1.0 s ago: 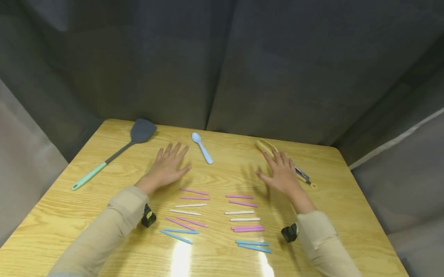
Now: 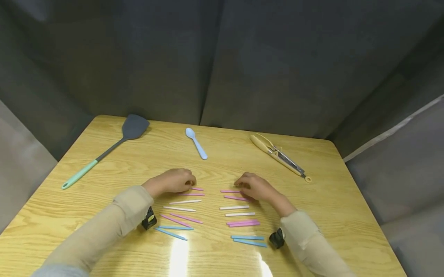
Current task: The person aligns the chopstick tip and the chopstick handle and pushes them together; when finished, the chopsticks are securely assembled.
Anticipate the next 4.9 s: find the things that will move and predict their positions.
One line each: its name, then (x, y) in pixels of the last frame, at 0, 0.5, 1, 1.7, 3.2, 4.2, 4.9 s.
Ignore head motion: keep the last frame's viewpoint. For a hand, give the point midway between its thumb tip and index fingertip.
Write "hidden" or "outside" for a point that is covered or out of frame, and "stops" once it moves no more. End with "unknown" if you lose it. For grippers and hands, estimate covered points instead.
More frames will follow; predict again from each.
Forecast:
pink chopstick tip: (194, 189) (194, 188) (195, 182) (196, 167) (209, 176) stops
pink chopstick handle: (233, 192) (233, 191) (235, 188) (237, 178) stops
left hand: (201, 185) (202, 186) (200, 181) (205, 167) (217, 176) (219, 175) (221, 177)

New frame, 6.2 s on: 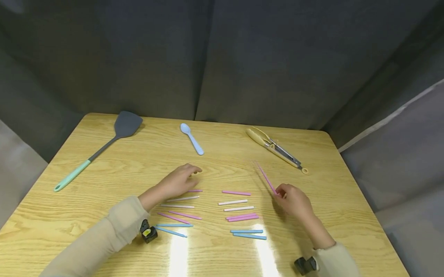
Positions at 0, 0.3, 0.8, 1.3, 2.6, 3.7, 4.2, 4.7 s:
pink chopstick tip: (264, 174) (279, 178) (283, 185) stops
pink chopstick handle: (275, 192) (288, 202) (291, 210) (292, 215) stops
pink chopstick tip: (193, 191) (193, 191) (193, 191) (193, 191) (193, 189) (192, 166) (202, 172) (205, 176)
pink chopstick handle: (237, 193) (237, 193) (237, 193) (237, 193) (233, 192) (237, 175) stops
left hand: (208, 175) (202, 177) (199, 179) (197, 182) (199, 188) (200, 165) (208, 170) (212, 174)
right hand: (280, 193) (292, 200) (294, 205) (286, 192) (240, 191) (242, 174) (241, 176) (240, 178)

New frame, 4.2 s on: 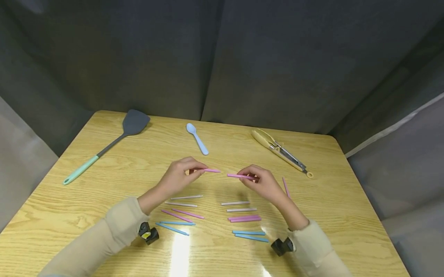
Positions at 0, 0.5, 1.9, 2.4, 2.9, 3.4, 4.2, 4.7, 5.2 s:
pink chopstick tip: (206, 170) (210, 174) (209, 176) (210, 169) (241, 170) (285, 173) (289, 189) stops
pink chopstick handle: (241, 176) (239, 178) (241, 179) (241, 175) (268, 180) (298, 197) (299, 216) stops
left hand: (213, 170) (216, 173) (219, 176) (221, 171) (212, 165) (204, 171) (201, 175) (202, 182) (202, 193)
right hand: (245, 177) (244, 178) (245, 179) (249, 177) (278, 183) (305, 201) (303, 210) (290, 194) (248, 194)

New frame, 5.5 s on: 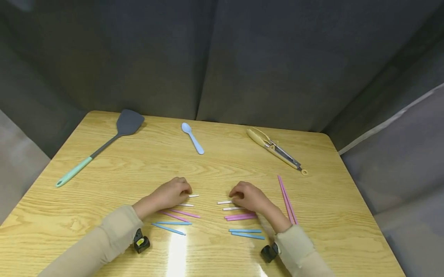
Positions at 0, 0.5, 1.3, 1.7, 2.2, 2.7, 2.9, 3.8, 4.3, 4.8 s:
white chopstick tip: (190, 196) (190, 195) (190, 183) (193, 176) (196, 171) (201, 171) (203, 172) (204, 172) (202, 177) (199, 175)
white chopstick handle: (229, 202) (229, 199) (235, 189) (238, 181) (236, 178) (235, 177) (234, 177) (233, 175) (233, 180) (230, 179)
left hand: (198, 194) (197, 195) (197, 183) (201, 175) (204, 171) (208, 172) (209, 173) stops
right hand: (237, 197) (237, 198) (241, 189) (244, 182) (240, 177) (238, 178) (238, 178) (238, 177) (238, 181) (236, 180)

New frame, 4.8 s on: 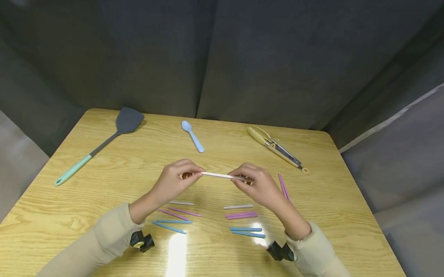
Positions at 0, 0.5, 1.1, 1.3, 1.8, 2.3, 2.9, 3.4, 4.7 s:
white chopstick tip: (200, 173) (202, 172) (276, 170) (287, 177) (288, 183) stops
white chopstick handle: (232, 177) (235, 178) (292, 191) (300, 198) (298, 206) (299, 215) stops
white chopstick tip: (180, 203) (180, 203) (180, 203) (180, 203) (180, 203) (180, 203) (186, 204) (188, 200) (198, 167)
white chopstick handle: (238, 206) (238, 206) (238, 206) (238, 206) (238, 206) (238, 206) (236, 206) (236, 204) (246, 178)
left hand: (211, 174) (215, 173) (203, 172) (201, 173) (196, 174) (195, 184) (192, 201) (193, 198) (202, 167)
right hand: (236, 178) (246, 182) (296, 195) (303, 202) (300, 203) (282, 193) (241, 206) (241, 203) (249, 178)

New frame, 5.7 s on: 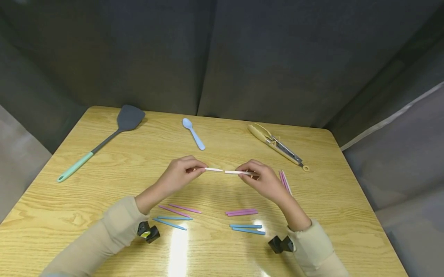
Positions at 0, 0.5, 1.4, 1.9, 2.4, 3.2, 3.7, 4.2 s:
white chopstick tip: (209, 168) (209, 170) (208, 169) (208, 170) (207, 170) (207, 171) (208, 170) (228, 162)
white chopstick handle: (239, 172) (237, 172) (237, 172) (236, 173) (236, 173) (236, 174) (237, 174) (254, 177)
left hand: (213, 169) (214, 170) (217, 170) (217, 171) (217, 171) (216, 173) (217, 171) (208, 158)
right hand: (243, 173) (243, 174) (242, 173) (241, 174) (240, 174) (239, 174) (243, 175) (265, 179)

